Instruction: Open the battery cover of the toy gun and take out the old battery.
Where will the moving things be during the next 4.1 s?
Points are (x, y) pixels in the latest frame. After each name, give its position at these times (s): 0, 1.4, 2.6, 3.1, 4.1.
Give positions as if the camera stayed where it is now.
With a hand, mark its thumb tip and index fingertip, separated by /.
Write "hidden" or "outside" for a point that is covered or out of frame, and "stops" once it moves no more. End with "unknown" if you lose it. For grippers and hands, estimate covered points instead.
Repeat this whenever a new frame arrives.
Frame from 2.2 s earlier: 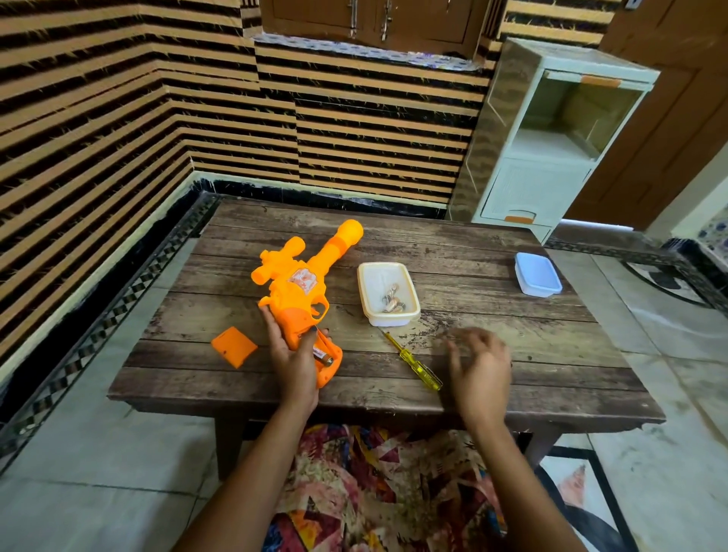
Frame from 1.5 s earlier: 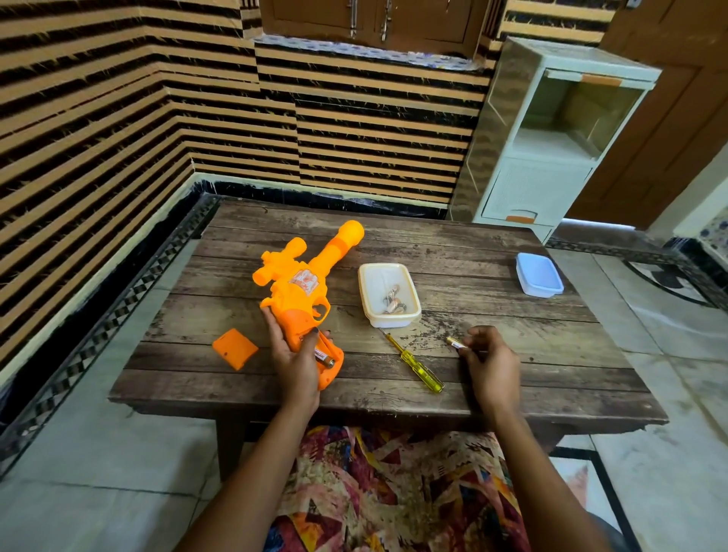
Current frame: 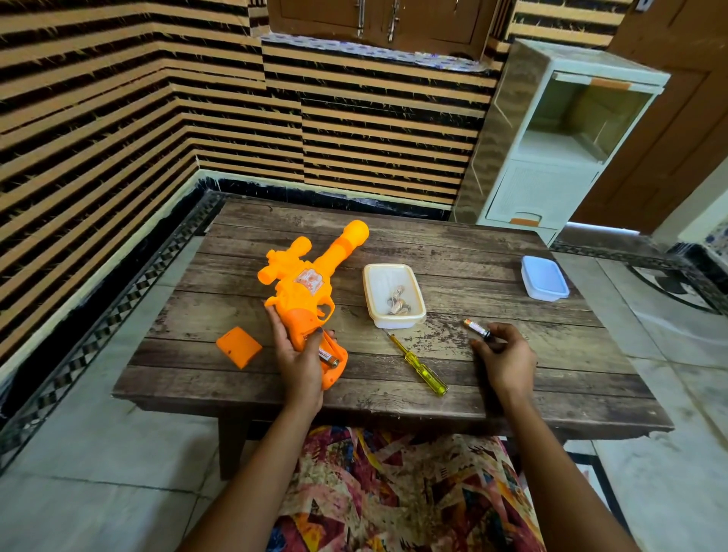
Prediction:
AA battery: (328, 357) (328, 357) (328, 358) (330, 358) (476, 332)
right hand: (473, 340)/(486, 329) (471, 334)/(486, 327) (479, 333)/(495, 327) (351, 354)/(352, 340) (479, 342)/(489, 341)

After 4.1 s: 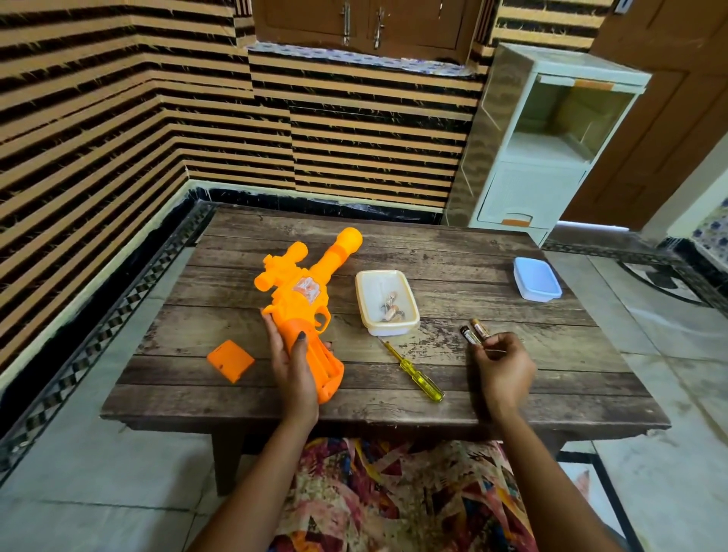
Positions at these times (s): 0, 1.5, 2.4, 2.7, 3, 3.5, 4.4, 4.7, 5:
orange toy gun: (305, 300) (306, 300) (296, 296) (296, 298) (296, 297) (298, 295) (314, 285) (330, 283) (343, 275)
left hand: (303, 326)/(262, 305) (306, 331)/(269, 314) (293, 343)/(271, 326) (295, 342)/(272, 325) (301, 341)/(270, 330) (306, 342)/(274, 323) (318, 320)/(292, 292) (336, 321)/(317, 292) (349, 316)/(333, 283)
right hand: (475, 346)/(484, 345) (344, 380)/(348, 347) (314, 380)/(325, 339) (314, 380)/(324, 339) (316, 382)/(324, 344) (317, 383)/(325, 344) (328, 378)/(332, 339) (343, 367)/(335, 341) (341, 365)/(337, 341)

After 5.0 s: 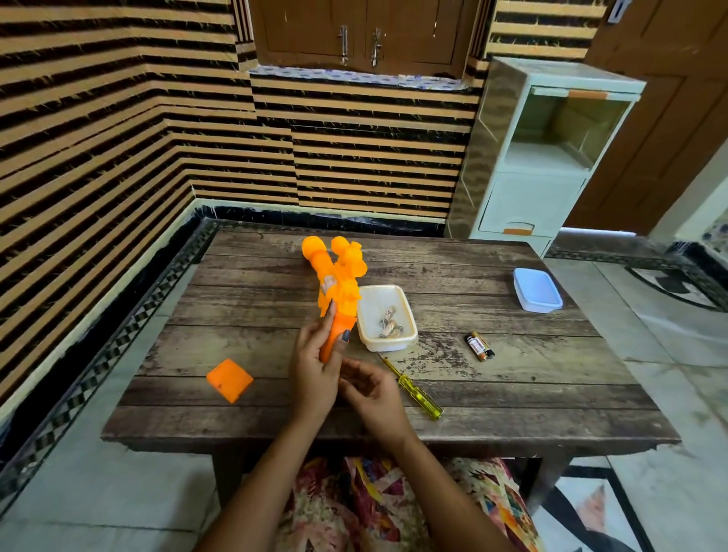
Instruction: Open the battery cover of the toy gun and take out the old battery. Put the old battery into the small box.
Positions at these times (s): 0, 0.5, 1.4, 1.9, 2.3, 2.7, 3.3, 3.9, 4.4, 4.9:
orange toy gun: (339, 291) (337, 287) (291, 311) (287, 317) (273, 315) (250, 305) stops
AA battery: hidden (344, 368) (470, 356) stops
small white plastic box: (536, 294) (536, 294) (536, 294) (536, 294) (536, 294) (536, 294) (536, 294) (536, 294) (535, 290) (576, 364)
translucent blue lid: (537, 288) (537, 288) (537, 288) (537, 288) (537, 288) (537, 288) (537, 288) (537, 288) (535, 287) (576, 360)
left hand: (345, 333)/(328, 301) (343, 330)/(325, 298) (297, 350)/(274, 332) (299, 354)/(282, 339) (282, 355)/(262, 344) (268, 357)/(254, 346) (320, 343)/(315, 313) (504, 336)/(509, 310) (489, 342)/(508, 311) (514, 357)/(526, 336)
right hand: (338, 382)/(334, 358) (340, 381)/(339, 365) (474, 365)/(482, 368) (430, 364)/(441, 362) (319, 374)/(310, 340) (291, 354)/(285, 336) (344, 328)/(339, 313) (539, 327)/(541, 313) (540, 302)/(538, 305) (606, 371)/(621, 373)

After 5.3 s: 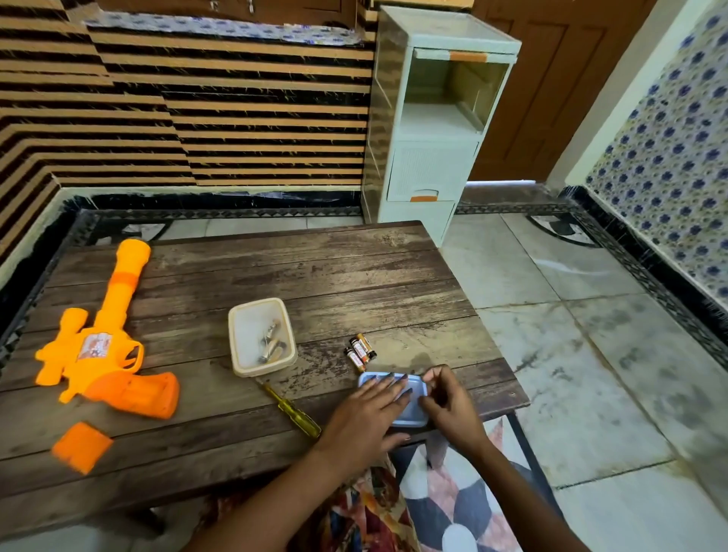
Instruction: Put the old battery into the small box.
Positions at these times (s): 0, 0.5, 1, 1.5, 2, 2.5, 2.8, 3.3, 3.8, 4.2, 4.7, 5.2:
AA battery: (355, 359) (355, 359) (355, 359) (355, 359) (355, 359) (355, 359) (355, 359) (355, 359) (355, 359) (355, 359) (345, 361) (356, 374)
small white plastic box: (395, 402) (381, 406) (381, 404) (382, 408) (384, 407) (379, 405) (379, 404) (380, 403) (375, 410) (376, 408) (367, 411) (369, 412)
translucent blue lid: (395, 398) (381, 402) (381, 400) (382, 404) (384, 402) (387, 370) (324, 366) (226, 435) stops
left hand: (410, 443)/(413, 399) (403, 433)/(399, 407) (403, 414)/(394, 410) (376, 425)/(403, 391) (357, 406)/(401, 394) (372, 368)/(389, 351) (309, 354)/(308, 331) (212, 440)/(192, 421) (383, 436)/(350, 361) (377, 447)/(360, 390) (380, 430)/(349, 395) (380, 427)/(349, 394)
right hand: (417, 398)/(419, 384) (392, 432)/(401, 377) (387, 429)/(398, 380) (395, 434)/(402, 384) (387, 432)/(399, 383) (387, 432)/(405, 368) (387, 434)/(400, 381) (388, 433)/(400, 379) (389, 431)/(397, 368) (399, 373)/(390, 359) (356, 356)/(353, 347) (356, 382)/(357, 372)

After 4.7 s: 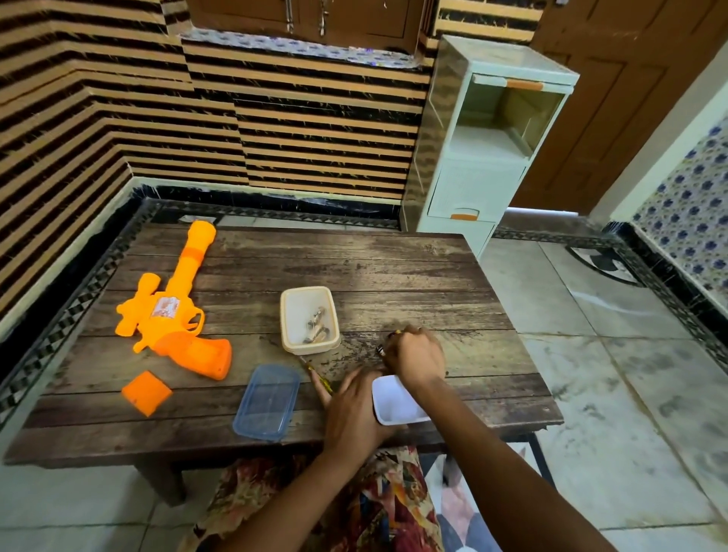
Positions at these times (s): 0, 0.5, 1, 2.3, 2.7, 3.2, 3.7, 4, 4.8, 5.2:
AA battery: (398, 346) (398, 346) (398, 346) hidden (375, 351) (414, 384) (393, 392) (387, 393) (395, 404) (395, 404)
AA battery: (382, 353) (395, 363) (381, 400) (386, 406) stops
right hand: (395, 348)/(392, 341) (395, 370)/(397, 361) (384, 405)/(383, 402) (392, 346)/(389, 346) (378, 353)/(378, 341) (409, 393)/(417, 381) (387, 402)/(394, 395) (387, 404)/(387, 402) (401, 340)/(402, 340) (392, 332)/(404, 334)

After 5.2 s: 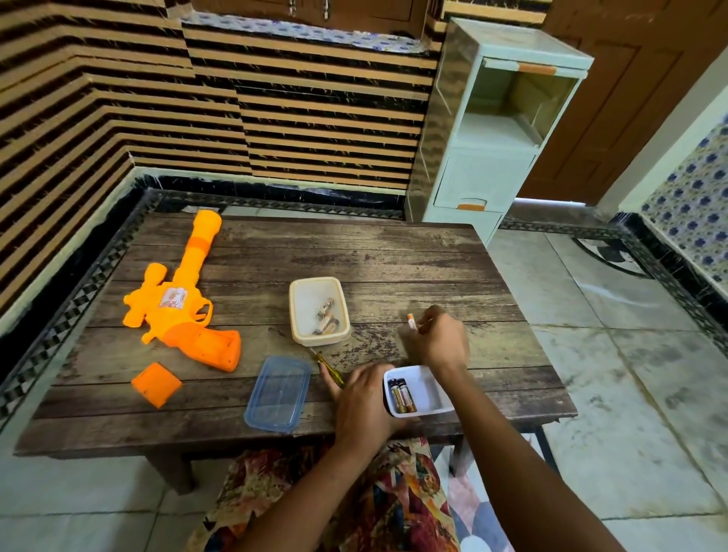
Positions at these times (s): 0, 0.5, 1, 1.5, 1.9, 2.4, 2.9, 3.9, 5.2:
AA battery: (412, 323) (416, 383) (417, 387) (418, 392) (418, 392) (418, 392) (421, 392) (442, 402) (534, 377)
AA battery: (406, 395) (406, 395) (406, 395) (406, 395) (406, 395) (406, 395) (411, 394) (432, 395) (536, 386)
AA battery: (397, 396) (397, 396) (397, 396) (397, 396) (397, 396) (397, 396) (413, 398) (436, 390) (568, 398)
small white plastic box: (416, 392) (414, 392) (420, 393) (420, 393) (420, 393) (420, 393) (421, 394) (428, 393) (538, 377)
translucent blue lid: (279, 394) (279, 394) (279, 394) (282, 409) (397, 384) (420, 390) (422, 391) (429, 390) (542, 374)
left hand: (427, 415)/(398, 376) (429, 415)/(397, 375) (415, 421)/(375, 363) (267, 461)/(291, 402) (394, 379)/(386, 361) (397, 379)/(387, 363) (400, 388)/(394, 372) (411, 365)/(407, 371) (533, 410)/(533, 378)
right hand: (403, 322)/(416, 325) (417, 388)/(422, 379) (416, 385)/(419, 381) (445, 364)/(445, 365) (422, 372)/(418, 349) (440, 376)/(442, 371) (442, 366)/(445, 378) (464, 378)/(452, 390) (556, 370)/(550, 369)

